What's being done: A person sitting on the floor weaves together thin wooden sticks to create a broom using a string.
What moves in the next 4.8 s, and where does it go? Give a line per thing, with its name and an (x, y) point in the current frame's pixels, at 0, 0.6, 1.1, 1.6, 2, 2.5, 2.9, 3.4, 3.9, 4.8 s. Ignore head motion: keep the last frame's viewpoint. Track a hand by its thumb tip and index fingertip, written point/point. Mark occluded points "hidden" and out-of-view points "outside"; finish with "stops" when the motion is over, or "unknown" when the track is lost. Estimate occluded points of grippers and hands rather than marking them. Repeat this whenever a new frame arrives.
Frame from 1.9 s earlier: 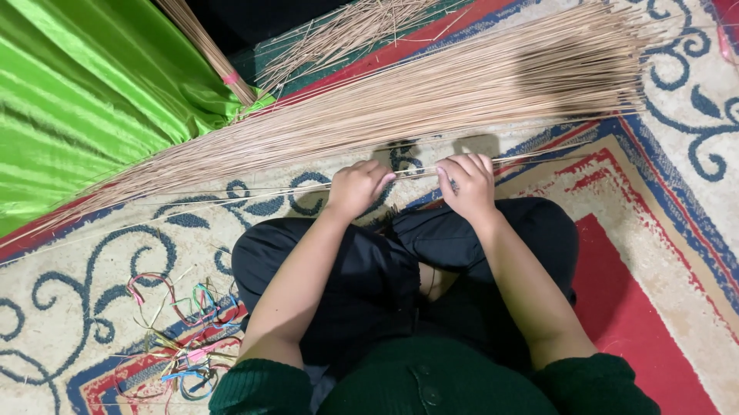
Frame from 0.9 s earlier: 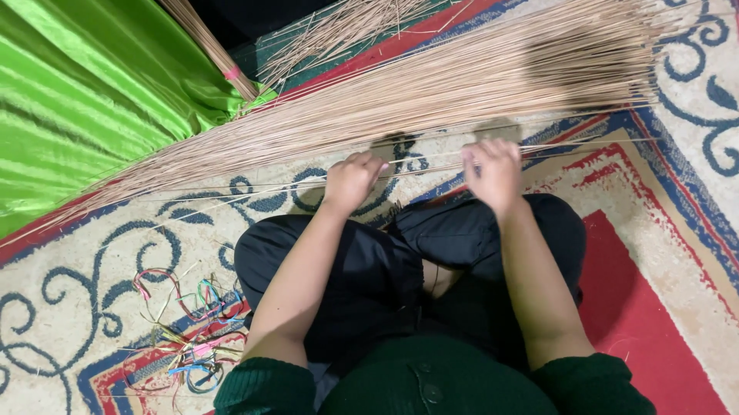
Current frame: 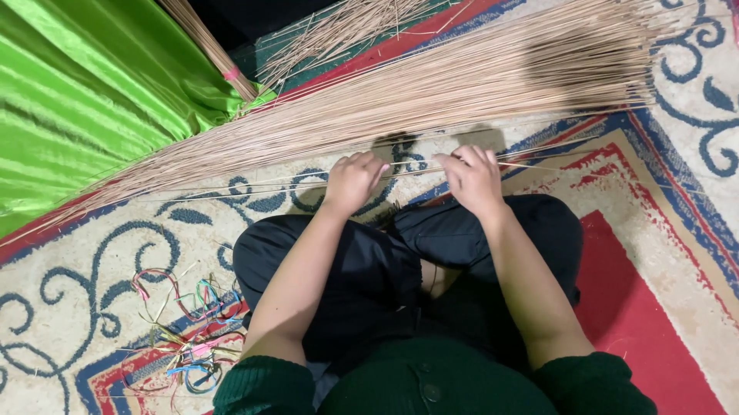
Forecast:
long thin wooden stick: (395, 164) (395, 156) (405, 154) (398, 153) (399, 151) (401, 157) (399, 160) (396, 138) hidden hidden
left hand: (386, 168)/(379, 169) (370, 162)/(364, 163) (328, 153)/(324, 158) (338, 149)/(333, 148) (334, 162)/(342, 163) (352, 167)/(350, 170) (342, 176)/(343, 175) (349, 163)/(348, 161) (355, 156)/(352, 150) (378, 152)/(374, 149)
right hand: (446, 163)/(438, 160) (464, 161)/(460, 160) (504, 155)/(500, 165) (453, 163)/(451, 161) (455, 152)/(452, 150) (466, 157)/(461, 156) (480, 159)/(476, 160) (473, 151)/(475, 149) (461, 140)/(462, 132) (436, 144)/(432, 139)

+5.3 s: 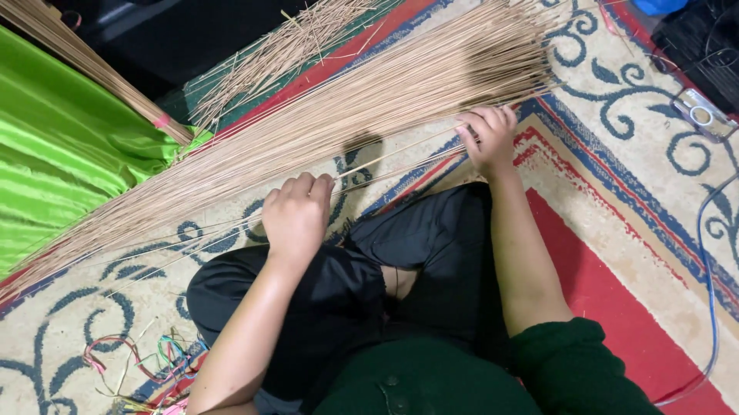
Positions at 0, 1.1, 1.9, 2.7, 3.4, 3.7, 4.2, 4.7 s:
long thin wooden stick: (283, 202) (254, 215) (258, 192) (268, 201) stops
left hand: (332, 181)/(324, 183) (317, 189)/(310, 185) (279, 188)/(274, 187) (303, 194)/(301, 192) stops
right hand: (456, 128)/(458, 118) (441, 143)/(442, 134) (434, 146)/(434, 144) (421, 148)/(423, 145) (420, 146)/(422, 147) (421, 144)/(422, 142) (415, 148)/(414, 148) (441, 130)/(438, 130)

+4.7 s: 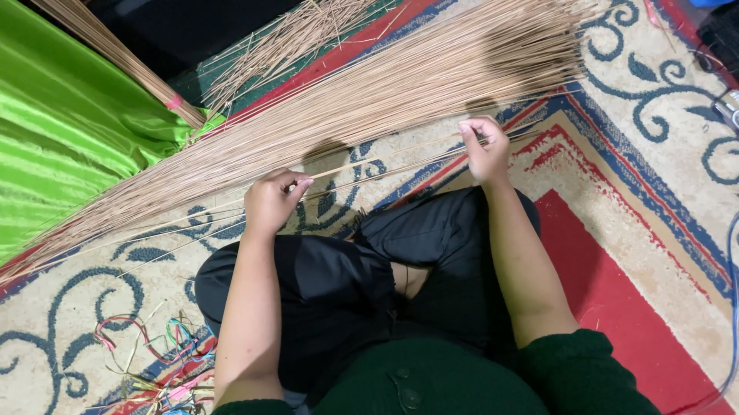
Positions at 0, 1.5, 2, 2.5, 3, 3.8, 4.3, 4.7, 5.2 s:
long thin wooden stick: (277, 188) (271, 188) (271, 184) (267, 176) (269, 176) (269, 176) (270, 176) (270, 176) (267, 186)
left hand: (311, 183)/(309, 181) (310, 181)/(309, 181) (316, 176)/(312, 173) (293, 174)/(286, 174) (294, 175)/(286, 174) (291, 176)/(285, 175) (293, 176)/(286, 175) (291, 175)/(284, 175) (294, 184)/(284, 182)
right hand: (461, 126)/(458, 126) (425, 149)/(423, 147) (424, 149)/(421, 147) (454, 138)/(452, 137) (450, 140)/(448, 140) (452, 140)/(448, 140) (449, 145)/(449, 146) (450, 148)/(451, 146) (442, 153)/(439, 151)

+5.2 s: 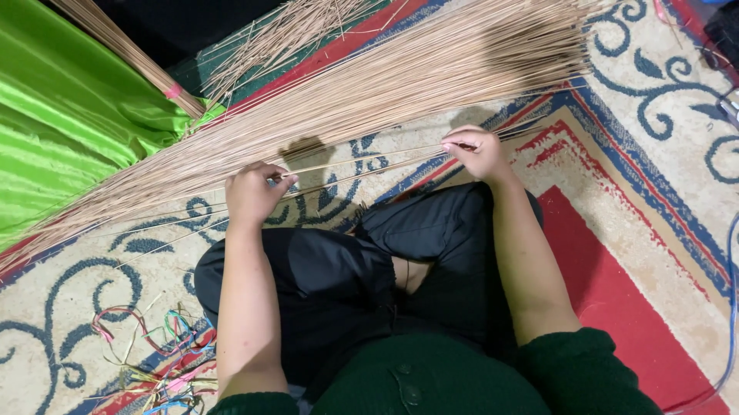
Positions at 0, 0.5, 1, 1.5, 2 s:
long thin wooden stick: (268, 179) (279, 198) (284, 206) stops
left hand: (295, 178)/(285, 175) (341, 184)/(334, 187) (357, 185)/(354, 187) (355, 187)/(353, 190) (358, 188)/(351, 195)
right hand: (445, 148)/(442, 146) (428, 161)/(424, 156) (399, 175)/(393, 171) (395, 172)/(399, 173) (403, 166)/(401, 173)

